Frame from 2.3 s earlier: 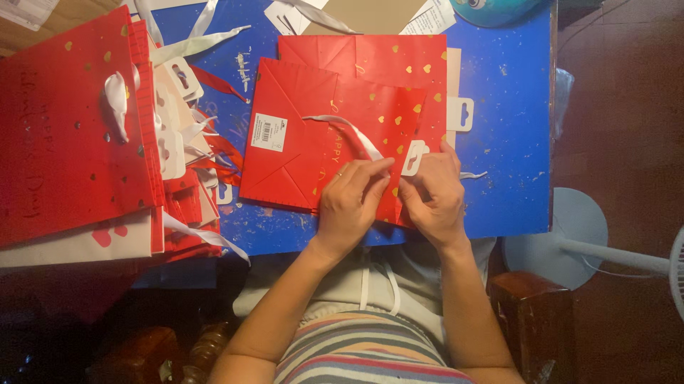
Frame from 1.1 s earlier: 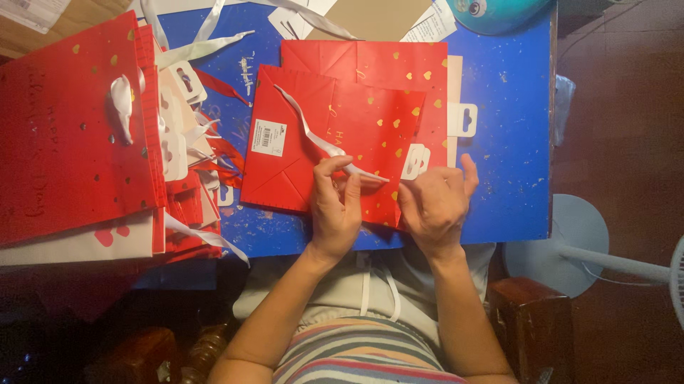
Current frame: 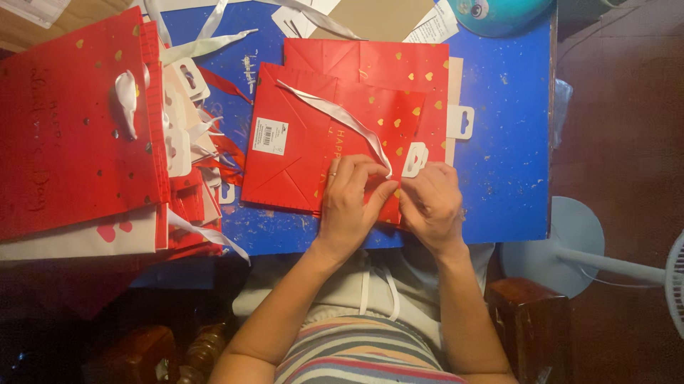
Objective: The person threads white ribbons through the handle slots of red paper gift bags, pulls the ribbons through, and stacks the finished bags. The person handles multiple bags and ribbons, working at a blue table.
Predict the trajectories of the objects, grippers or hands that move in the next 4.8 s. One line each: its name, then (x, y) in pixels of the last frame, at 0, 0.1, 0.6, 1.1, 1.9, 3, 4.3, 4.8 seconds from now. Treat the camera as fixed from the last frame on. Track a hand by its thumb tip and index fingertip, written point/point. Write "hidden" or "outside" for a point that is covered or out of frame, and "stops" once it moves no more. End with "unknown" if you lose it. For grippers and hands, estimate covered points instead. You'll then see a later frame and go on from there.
white satin ribbon: (342, 115) (342, 115) (342, 123) (312, 129) (343, 226) (344, 226) (363, 178) (370, 166)
left hand: (393, 183)/(381, 171) (389, 180)/(380, 175) (348, 164)/(341, 157) (294, 127)/(268, 98) (372, 142)/(376, 133) (372, 134)/(366, 129) (374, 143)/(378, 133) (376, 142)/(380, 133)
right hand: (400, 189)/(402, 181) (399, 190)/(402, 183) (410, 178)/(404, 171) (398, 173)/(406, 161) (397, 181)/(411, 151) (406, 178)/(395, 152) (431, 136)/(432, 126) (434, 139)/(438, 126)

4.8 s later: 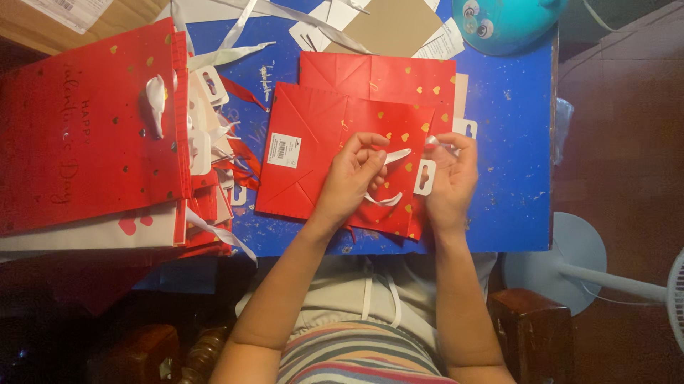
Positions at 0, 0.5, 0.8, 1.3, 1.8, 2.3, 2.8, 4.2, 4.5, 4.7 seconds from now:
red Valentine's gift bag: (344, 160) (341, 166) (343, 166) (345, 166) (346, 164) (348, 164) (348, 161) (337, 151) (335, 145) (333, 146)
white satin ribbon: (376, 176) (373, 176) (375, 176) (391, 179) (407, 173) (444, 151) (512, 143) (392, 180) (396, 161) (400, 160)
left hand: (382, 153)/(386, 145) (368, 164)/(382, 162) (364, 169)/(380, 169) (382, 192)/(387, 168) (403, 210)/(406, 181) (417, 213)/(405, 163) (404, 197)/(405, 155) (368, 211)/(386, 167) (401, 201)/(414, 164) (388, 225)/(399, 169)
right hand: (439, 152)/(442, 140) (408, 163)/(428, 133) (408, 166)/(416, 151) (415, 163)/(421, 144) (428, 157)/(433, 137) (461, 148)/(455, 146) (608, 167)/(626, 136) (420, 222)/(413, 204) unknown

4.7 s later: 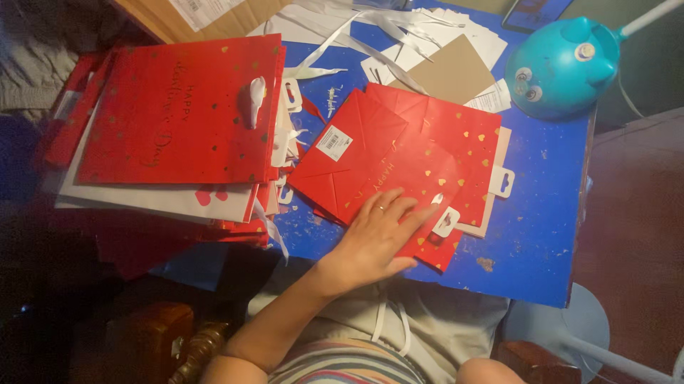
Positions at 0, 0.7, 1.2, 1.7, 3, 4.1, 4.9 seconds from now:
red Valentine's gift bag: (376, 176) (378, 195) (427, 194) (394, 185) (375, 179) stops
white satin ribbon: (436, 201) (439, 220) hidden hidden hidden hidden hidden
white satin ribbon: (379, 59) (396, 64) (566, 168) (501, 197) (496, 225) (401, 217) (381, 223)
left hand: (412, 259)/(434, 208) (402, 269)/(412, 255) (482, 168)/(466, 164) (483, 217)/(473, 169) (406, 227)/(410, 213) (396, 210)/(396, 208) (408, 229)/(406, 217)

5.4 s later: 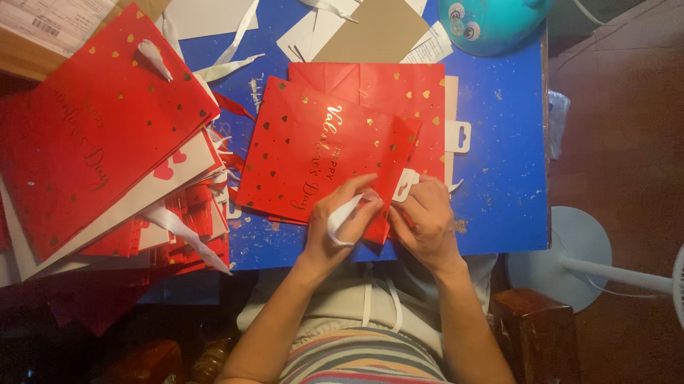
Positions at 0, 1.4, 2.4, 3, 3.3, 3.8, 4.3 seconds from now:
red Valentine's gift bag: (327, 158) (330, 161) (325, 176) (331, 168) (332, 171) (324, 174) (324, 175)
white satin ribbon: (340, 213) (336, 215) (306, 214) (279, 199) (334, 192) (353, 181) (355, 182)
left hand: (374, 201)/(370, 189) (336, 214)/(328, 207) (238, 169)/(246, 160) (207, 195)/(219, 163) (313, 169)/(325, 165) (368, 170)/(360, 173) (369, 171)/(359, 174)
right hand: (390, 210)/(392, 197) (396, 200)/(395, 189) (390, 199)/(400, 195) (393, 189)/(402, 183) (392, 195)/(406, 157) (389, 197)/(400, 159) (389, 198)/(400, 160)

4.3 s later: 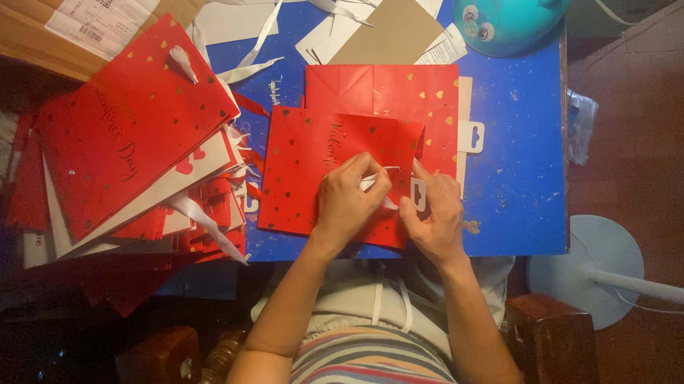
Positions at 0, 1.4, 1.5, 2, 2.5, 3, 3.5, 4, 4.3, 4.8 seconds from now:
white satin ribbon: (370, 183) (352, 210) (351, 207) (362, 194) (378, 188) (375, 174) (366, 158) (356, 148) (377, 164) (361, 141)
left hand: (384, 173)/(374, 176) (380, 146)/(383, 182) (379, 146)/(383, 181) (379, 151)/(391, 180) (381, 156)/(391, 175) (371, 146)/(383, 164) (352, 136)/(371, 150) (374, 146)/(364, 131) (379, 156)/(380, 162) (347, 136)/(365, 134)
right hand: (404, 200)/(416, 163) (408, 175)/(412, 163) (415, 168)/(417, 159) (406, 175)/(410, 159) (417, 163)/(424, 153) (430, 159)/(433, 155) (409, 173)/(422, 159) (409, 174)/(416, 161) (412, 173)/(420, 162) (416, 170)/(422, 161)

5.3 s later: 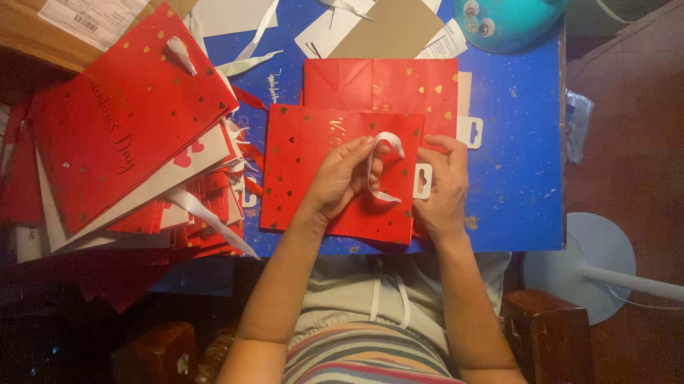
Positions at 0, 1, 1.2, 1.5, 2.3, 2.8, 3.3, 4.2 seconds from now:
white satin ribbon: (372, 160) (379, 152) (383, 150) (382, 151) (379, 153) (385, 160) (385, 167) (434, 157)
left hand: (366, 139)/(384, 152) (397, 156)/(388, 154) (396, 154)/(387, 154) (393, 153)/(392, 155) (384, 154)/(380, 132) (390, 158)/(387, 139) (398, 161)/(393, 146) (404, 196)/(396, 150)
right hand: (402, 174)/(414, 150) (402, 173)/(408, 157) (405, 174)/(409, 157) (404, 173)/(407, 157) (414, 164)/(425, 148) (411, 163)/(421, 152) (416, 160)/(422, 153) (499, 145)/(499, 135)

